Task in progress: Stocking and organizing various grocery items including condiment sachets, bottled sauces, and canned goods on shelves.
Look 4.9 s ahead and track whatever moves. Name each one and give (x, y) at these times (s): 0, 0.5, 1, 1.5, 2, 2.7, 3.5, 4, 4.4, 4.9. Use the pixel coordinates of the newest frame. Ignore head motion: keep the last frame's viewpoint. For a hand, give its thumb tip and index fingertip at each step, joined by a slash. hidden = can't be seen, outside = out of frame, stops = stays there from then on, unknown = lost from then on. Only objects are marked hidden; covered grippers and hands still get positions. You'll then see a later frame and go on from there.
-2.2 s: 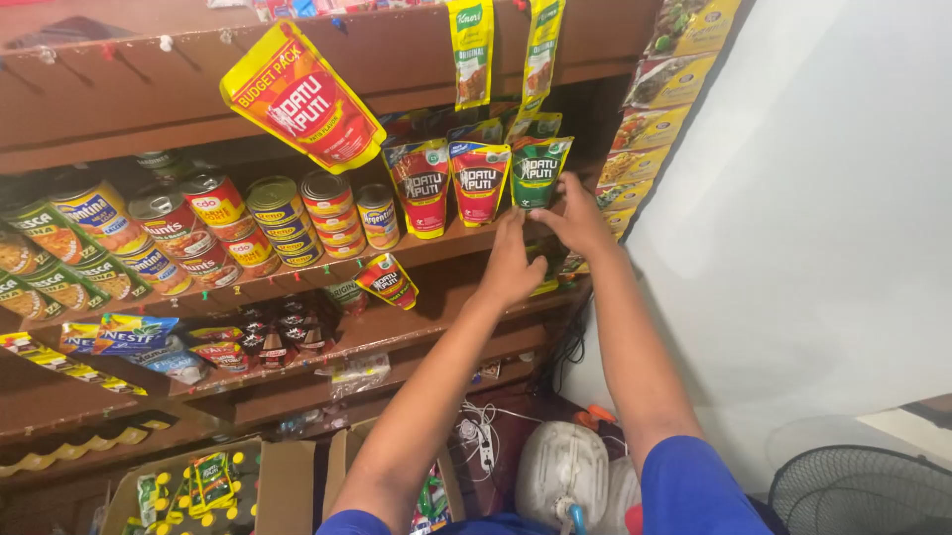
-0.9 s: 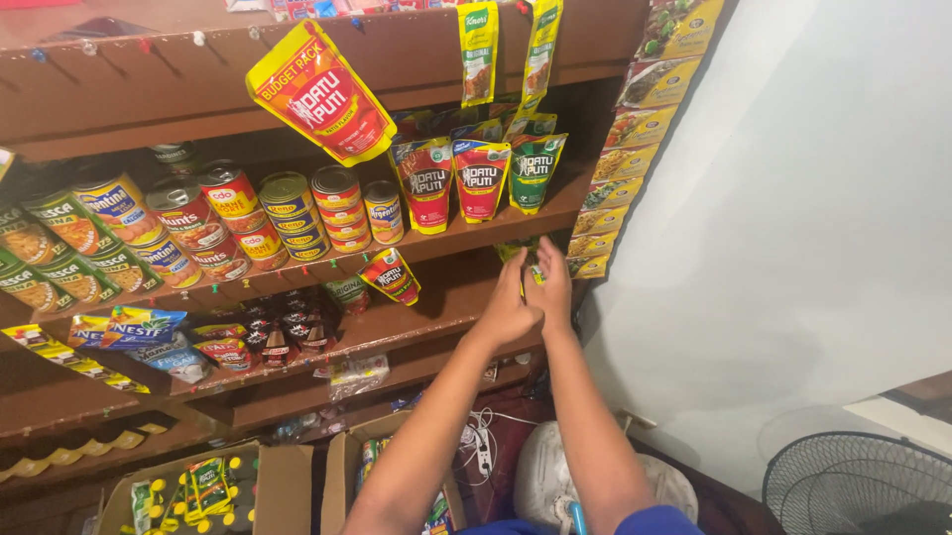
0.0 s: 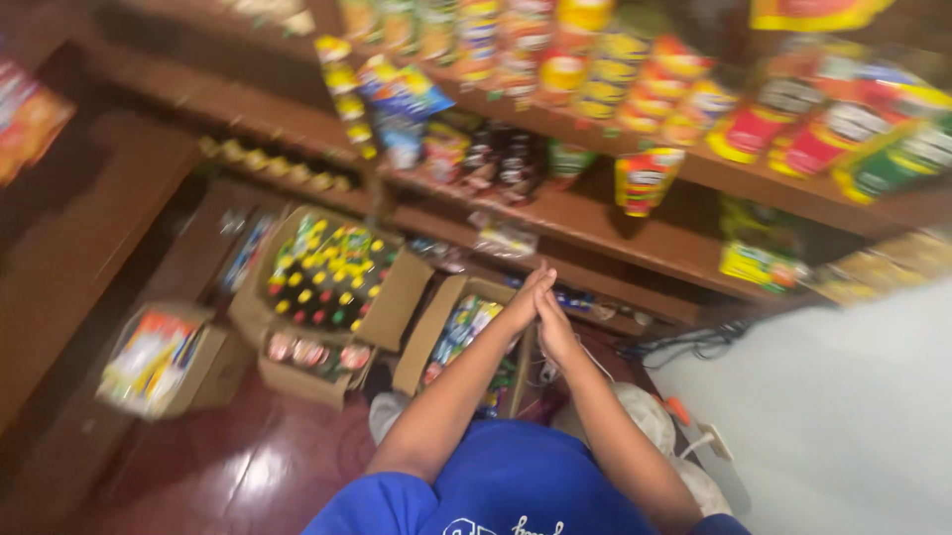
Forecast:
large green Datu Puti pouch: hidden hidden hidden hidden hidden (290, 259) (396, 229) (644, 269) outside outside
left hand: (552, 271)/(546, 263) (375, 312)/(385, 309) (311, 290)/(313, 288) (310, 282)/(300, 277) (296, 274)/(284, 273) (290, 261)/(280, 257) (375, 191)/(392, 196) (658, 227)/(663, 236) (901, 243)/(882, 197) (910, 267)/(935, 200)
right hand: (542, 290)/(541, 274) (367, 322)/(358, 324) (306, 288)/(306, 286) (315, 284)/(320, 276) (320, 287)/(321, 284) (296, 248)/(298, 255) (393, 253)/(393, 239) (615, 289)/(632, 262) (895, 235)/(930, 212) outside

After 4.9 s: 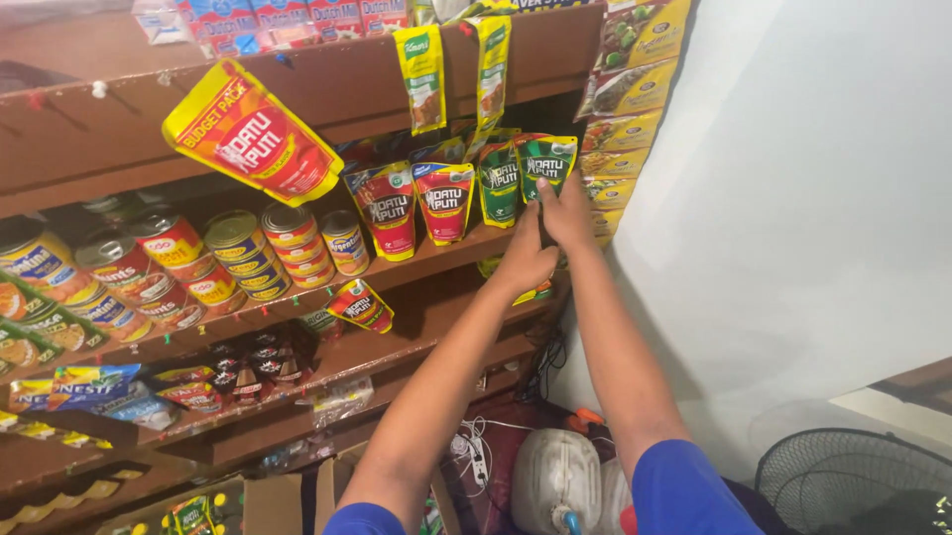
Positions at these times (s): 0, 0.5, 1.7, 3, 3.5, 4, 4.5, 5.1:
large green Datu Puti pouch: (546, 166) (564, 169) (537, 138) (535, 136) (532, 135) (533, 134) hidden hidden
left hand: (553, 248)/(533, 202) (542, 250)/(515, 202) (534, 261)/(512, 207) (531, 259)/(509, 209) (533, 259)/(511, 208) (529, 282)/(524, 251) (464, 352)/(460, 334) outside
right hand: (542, 182)/(555, 169) (555, 182)/(568, 176) (533, 159)/(545, 131) (533, 168)/(542, 148) (532, 169)/(537, 154) (534, 240)/(540, 218) (472, 356)/(458, 347) (250, 517)/(250, 527)

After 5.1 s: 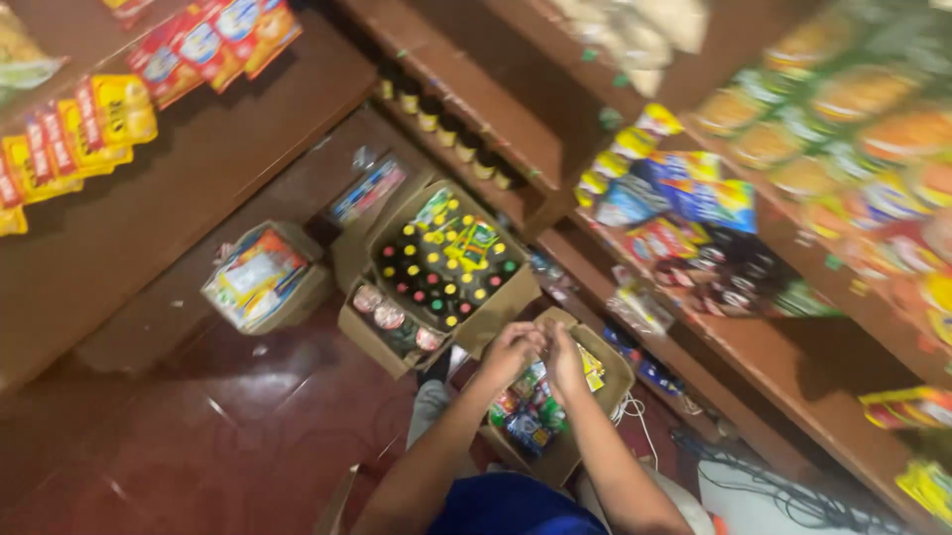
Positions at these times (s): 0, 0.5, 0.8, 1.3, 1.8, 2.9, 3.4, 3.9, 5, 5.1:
white and green sachet with red corner: hidden hidden hidden hidden hidden (446, 242) (454, 253) (458, 256) (464, 263) (469, 258)
white and green sachet: hidden hidden hidden hidden hidden (444, 266) (458, 279) (457, 277) (431, 238) (432, 242)
left hand: (533, 338)/(538, 329) (441, 282)/(441, 275) (439, 255)/(438, 249) (428, 222)/(414, 203) (419, 215)/(418, 212) (427, 258)/(434, 254) (427, 265)/(431, 247) (423, 270)/(425, 252) (431, 240)/(427, 231) (434, 245)/(416, 239)
right hand: (563, 323)/(544, 317) (459, 276)/(456, 276) (474, 267)/(475, 269) (466, 239)/(466, 236) (464, 244)/(463, 247) (442, 226)/(439, 220) (458, 241)/(459, 238) (461, 240)/(459, 236) (476, 255)/(473, 250) (477, 256)/(477, 252)

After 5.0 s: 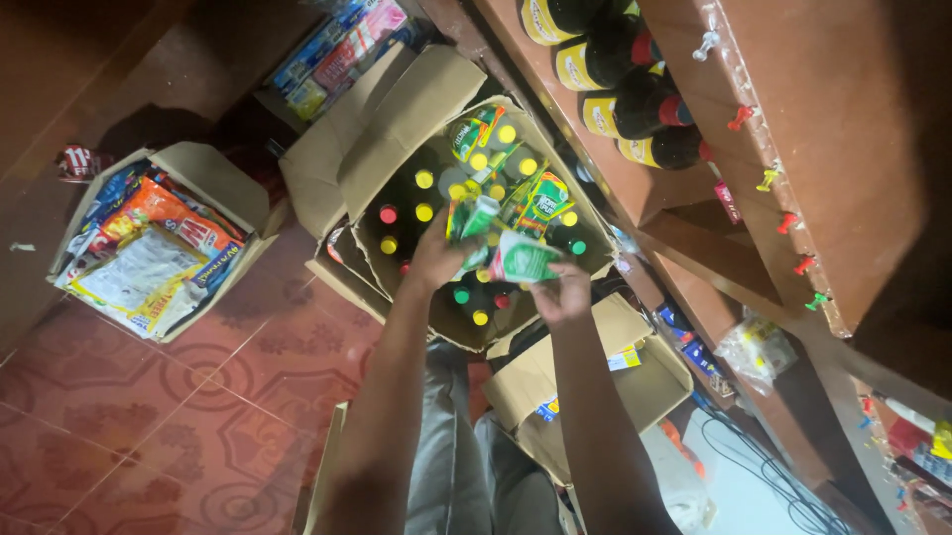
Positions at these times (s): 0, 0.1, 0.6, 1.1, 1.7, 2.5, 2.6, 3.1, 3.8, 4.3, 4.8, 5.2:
small green and yellow Datu Puti sachet: (457, 224) (460, 220) (473, 241) (473, 241) (489, 304) outside outside outside outside outside outside outside
white and green sachet with red corner: (527, 260) (533, 249) (526, 279) (438, 264) (421, 256) stops
left hand: (485, 242)/(473, 209) (484, 236)/(450, 208) (486, 270)/(473, 260) (449, 267)/(447, 259) (522, 334)/(496, 289) outside outside outside outside outside outside outside
right hand: (553, 264)/(546, 246) (553, 262)/(551, 247) (538, 305)/(538, 282) (503, 277)/(513, 264) (494, 336)/(494, 326) outside outside outside outside outside outside outside

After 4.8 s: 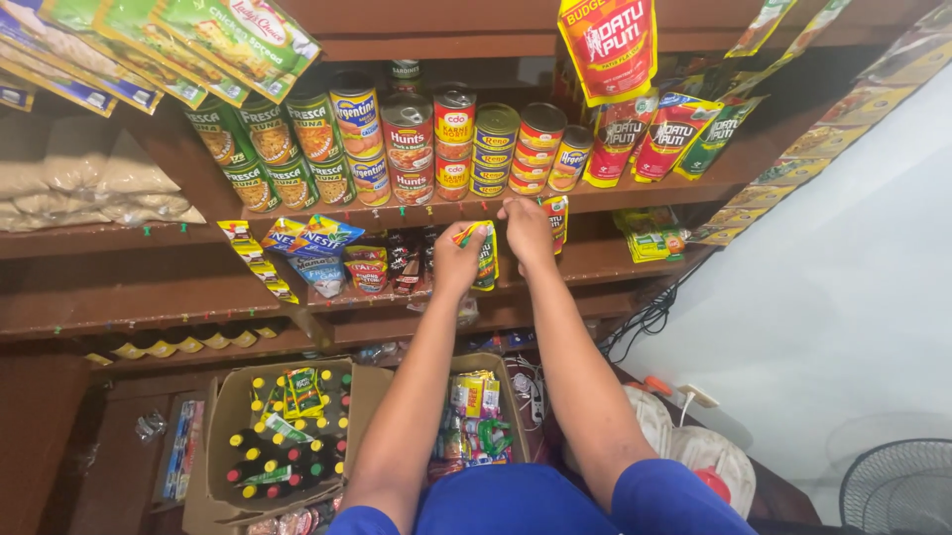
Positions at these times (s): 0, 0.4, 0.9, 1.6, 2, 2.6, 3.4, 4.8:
small green and yellow Datu Puti sachet: (480, 254) (494, 252) (506, 262) (511, 268) (520, 271) (496, 243) (495, 236) (495, 227)
left hand: (484, 227)/(485, 228) (499, 229)/(499, 226) (516, 244)/(521, 239) (523, 254)/(525, 247) (526, 252)/(525, 245) (500, 227)/(500, 220) (501, 221)/(501, 215) (495, 244)/(480, 244)
right hand: (509, 198)/(501, 214) (515, 234)/(509, 250) (525, 248)/(516, 262) (535, 252)/(524, 263) (539, 250)/(537, 254) (511, 221)/(505, 225) (510, 214)/(509, 215) (508, 231)/(508, 241)

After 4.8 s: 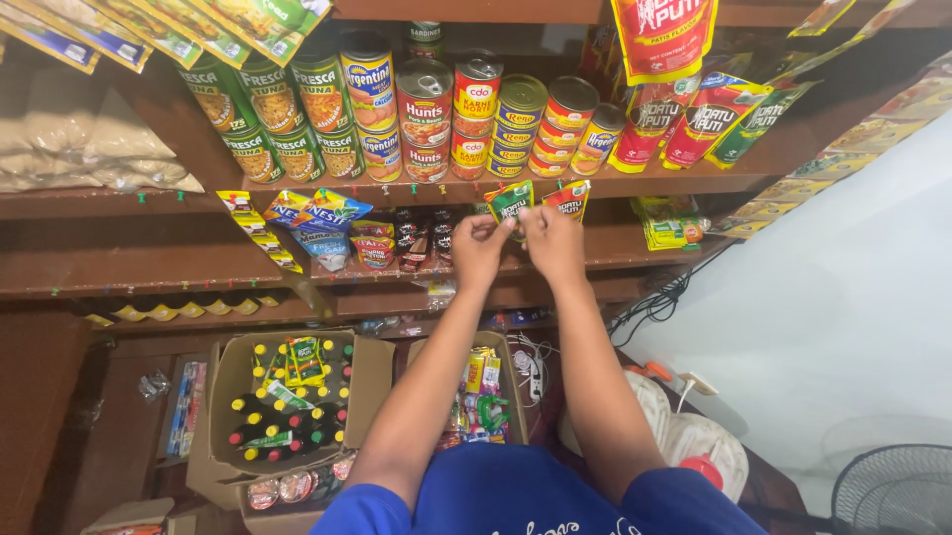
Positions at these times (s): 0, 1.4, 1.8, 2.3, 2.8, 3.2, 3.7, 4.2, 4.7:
small green and yellow sachet: hidden hidden hidden (312, 347) (312, 347) (312, 347) (312, 347) (313, 353) (313, 379)
left hand: (508, 221)/(493, 220) (512, 307)/(510, 303) (464, 350)/(465, 347) (326, 412)/(326, 409) (288, 421)/(290, 419) (293, 406)/(296, 404) (289, 365)/(285, 361) (298, 367)/(289, 364) (275, 365)/(280, 357)
right hand: (524, 209)/(523, 219) (542, 313)/(535, 314) (468, 333)/(463, 333) (346, 393)/(344, 396) (315, 415)/(318, 418) (328, 396)/(334, 398) (323, 379)/(319, 371) (315, 370)/(311, 369) (316, 380)/(313, 363)

